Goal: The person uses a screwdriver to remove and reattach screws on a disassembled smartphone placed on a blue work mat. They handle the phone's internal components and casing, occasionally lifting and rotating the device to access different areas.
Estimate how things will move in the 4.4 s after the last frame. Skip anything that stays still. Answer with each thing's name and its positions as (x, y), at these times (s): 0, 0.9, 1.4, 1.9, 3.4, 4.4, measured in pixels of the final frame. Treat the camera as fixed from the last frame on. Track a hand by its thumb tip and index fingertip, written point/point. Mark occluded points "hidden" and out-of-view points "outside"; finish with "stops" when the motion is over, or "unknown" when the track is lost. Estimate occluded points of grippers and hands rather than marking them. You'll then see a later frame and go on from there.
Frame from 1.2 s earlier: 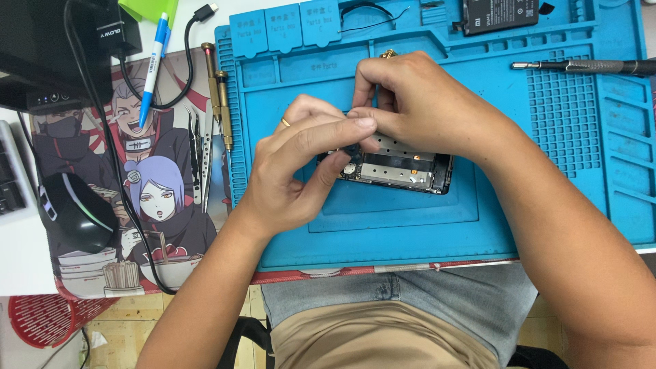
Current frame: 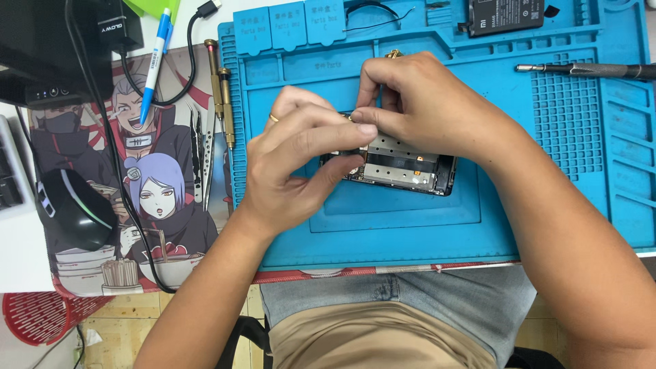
black precision screwdriver: (350, 153) (350, 154) (350, 145) hidden (287, 108) (257, 92)
left hand: (363, 159)/(368, 139) (371, 166)/(371, 140) (351, 147)/(369, 128) (362, 157)/(372, 137) (302, 121)/(261, 69) (265, 100)/(207, 59)
right hand: (356, 124)/(367, 122) (356, 124)/(367, 121) (358, 123)/(369, 121) (360, 120)/(371, 123) (357, 115)/(371, 116) (332, 131)/(353, 126)

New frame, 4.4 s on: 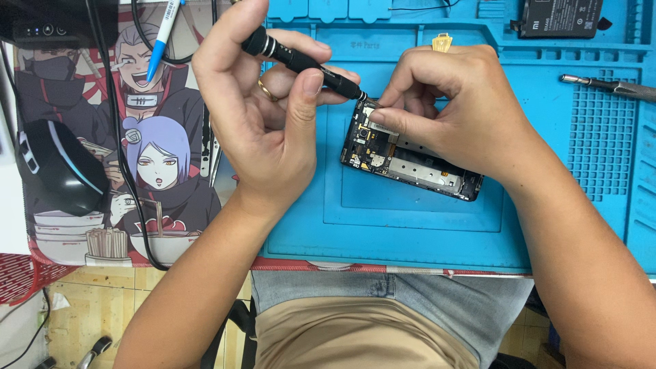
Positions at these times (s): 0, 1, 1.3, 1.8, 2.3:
black precision screwdriver: (302, 65) (301, 77) (335, 120) (356, 143) (357, 143)
left hand: (309, 75)/(253, 17) (314, 83)/(252, 41) (344, 130)/(330, 84) (368, 151)/(367, 123) (369, 149)/(373, 121)
right hand: (366, 121)/(391, 118) (362, 120)/(385, 115) (395, 117)/(380, 85) (397, 121)/(382, 104) (398, 121)/(381, 104)

